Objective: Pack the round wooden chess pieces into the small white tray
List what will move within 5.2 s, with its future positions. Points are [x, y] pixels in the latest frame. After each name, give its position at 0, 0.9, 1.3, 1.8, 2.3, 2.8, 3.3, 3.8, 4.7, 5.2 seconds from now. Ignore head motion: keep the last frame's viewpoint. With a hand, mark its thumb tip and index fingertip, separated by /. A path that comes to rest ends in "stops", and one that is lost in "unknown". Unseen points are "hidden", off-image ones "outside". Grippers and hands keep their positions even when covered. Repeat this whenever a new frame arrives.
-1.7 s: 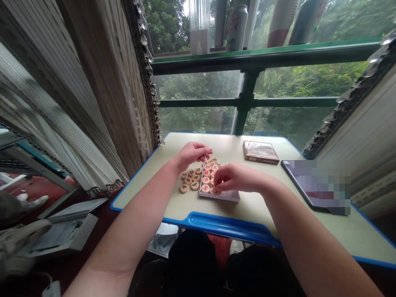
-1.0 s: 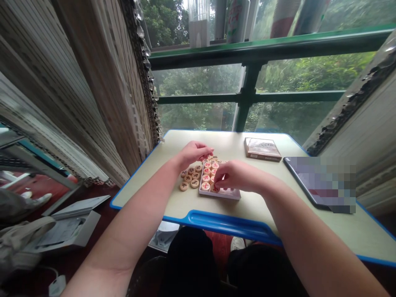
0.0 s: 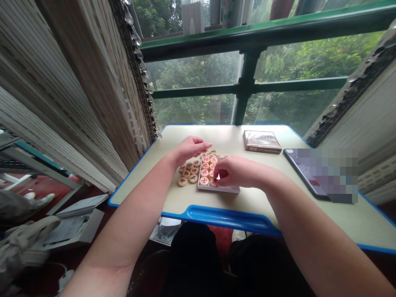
left hand: [214, 145]/[204, 151] [216, 149]/[206, 153] [212, 143]/[203, 149] [203, 150]/[205, 148] [194, 149]/[205, 147] [195, 144]/[194, 139] [199, 143]/[197, 140] [201, 150]/[207, 147] [196, 156]/[198, 154] [195, 158]/[192, 158]
right hand: [221, 182]/[218, 183] [226, 183]/[227, 186] [224, 179]/[225, 180] [225, 149]/[225, 153] [231, 147]/[224, 147] [225, 151]/[218, 149] [218, 150]/[216, 152] [219, 151]/[215, 153] [224, 157]/[213, 158] [224, 157]/[214, 159]

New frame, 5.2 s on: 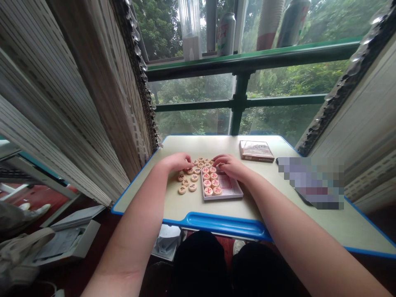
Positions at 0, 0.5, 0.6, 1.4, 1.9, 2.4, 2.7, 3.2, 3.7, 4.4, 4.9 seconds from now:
round wooden piece with black character: [197, 171] [197, 171] [194, 172] [204, 163] [211, 156] [213, 157] [213, 156] [214, 157] [221, 167] [225, 174] [225, 172]
left hand: [194, 167]/[191, 167] [193, 175]/[193, 171] [193, 176]/[190, 173] [217, 159]/[207, 159] [214, 154]/[208, 156] [214, 155]/[211, 155] [214, 155]/[210, 155] [213, 155]/[209, 156] [203, 160]/[203, 158] [204, 165]/[206, 165] [202, 164]/[205, 166]
right hand: [221, 166]/[212, 168] [217, 166]/[213, 169] [216, 167]/[213, 169] [211, 164]/[210, 159] [210, 161]/[212, 156] [211, 161]/[214, 156] [211, 162]/[213, 156] [213, 162]/[214, 156] [220, 168]/[224, 164] [226, 178]/[224, 173] [226, 175]/[224, 172]

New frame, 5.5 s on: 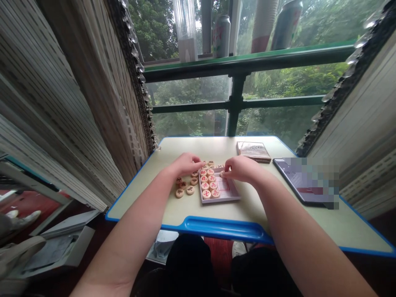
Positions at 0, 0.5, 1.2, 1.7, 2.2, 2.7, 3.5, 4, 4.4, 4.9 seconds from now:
left hand: [205, 165]/[200, 168] [207, 163]/[200, 169] [203, 161]/[195, 167] [201, 160]/[194, 167] [201, 155]/[198, 162] [198, 162]/[201, 161] [189, 162]/[196, 158] [196, 163]/[198, 162] [200, 161]/[201, 160] [193, 160]/[200, 158]
right hand: [224, 175]/[226, 174] [226, 176]/[223, 173] [225, 172]/[223, 168] [228, 170]/[225, 170] [223, 170]/[221, 173] [223, 172]/[222, 174] [223, 161]/[219, 158] [227, 164]/[223, 163] [223, 163]/[222, 163] [226, 163]/[223, 163]

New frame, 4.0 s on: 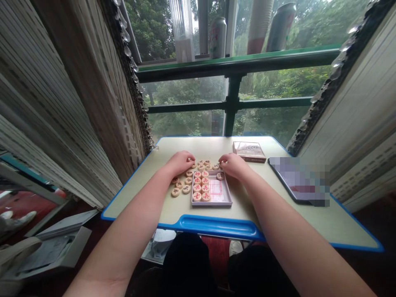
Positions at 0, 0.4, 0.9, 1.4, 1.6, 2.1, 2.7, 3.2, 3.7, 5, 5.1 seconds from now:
round wooden piece with black character: hidden hidden [221, 164] [219, 164] [219, 164] [219, 164] [216, 164] [220, 166] [219, 164] [222, 176] [221, 175]
left hand: [193, 162]/[195, 161] [197, 160]/[198, 159] [190, 159]/[197, 157] [192, 159]/[197, 159] [192, 160]/[197, 160] [188, 161]/[194, 160] [186, 164]/[195, 163] [190, 169]/[189, 170] [191, 173]/[189, 170] [190, 169]/[189, 170] [191, 170]/[189, 170]
right hand: [224, 163]/[219, 162] [219, 162]/[218, 162] [222, 162]/[219, 162] [226, 161]/[222, 161] [225, 161]/[221, 161] [222, 161]/[219, 160] [212, 162]/[211, 164] [218, 159]/[218, 162] [219, 161]/[217, 159] [225, 179]/[219, 178] [225, 179]/[220, 177]

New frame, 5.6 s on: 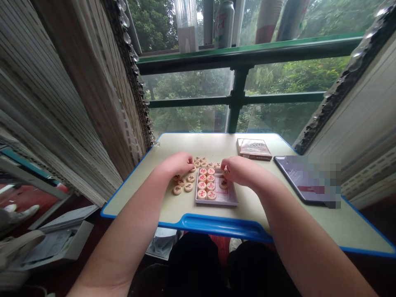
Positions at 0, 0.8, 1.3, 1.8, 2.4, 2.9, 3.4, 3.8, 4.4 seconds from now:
round wooden piece with black character: [225, 171] [225, 181] [224, 184] [223, 185] [222, 181] [223, 178] [225, 174] stops
left hand: [193, 167]/[191, 168] [195, 165]/[190, 167] [195, 166]/[188, 168] [195, 166]/[189, 166] [196, 166]/[189, 169] [196, 165]/[190, 169] [198, 156]/[195, 158] stops
right hand: [227, 175]/[223, 172] [229, 188]/[222, 180] [228, 191]/[219, 181] [229, 193]/[221, 184] [225, 194]/[222, 187] [222, 176]/[224, 169] [223, 175]/[220, 171] [225, 176]/[225, 174] [224, 178]/[228, 176]

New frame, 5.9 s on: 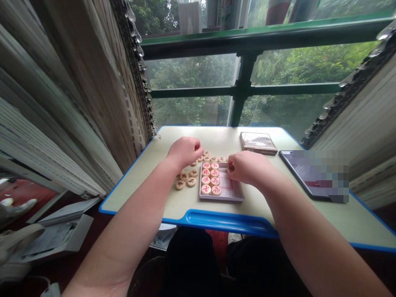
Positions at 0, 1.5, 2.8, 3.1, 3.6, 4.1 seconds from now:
round wooden piece with dark character: [194, 163] [194, 163] [197, 155] [203, 153] [214, 151] [215, 154]
left hand: [201, 148]/[198, 151] [193, 146]/[192, 149] [202, 156]/[196, 155] [214, 144]/[206, 145] [217, 151]/[213, 149] [217, 155]/[216, 152]
right hand: [233, 170]/[232, 169] [232, 168]/[233, 165] [236, 144]/[234, 144] [220, 148]/[218, 150] [218, 150]/[217, 149] [217, 150]/[216, 152]

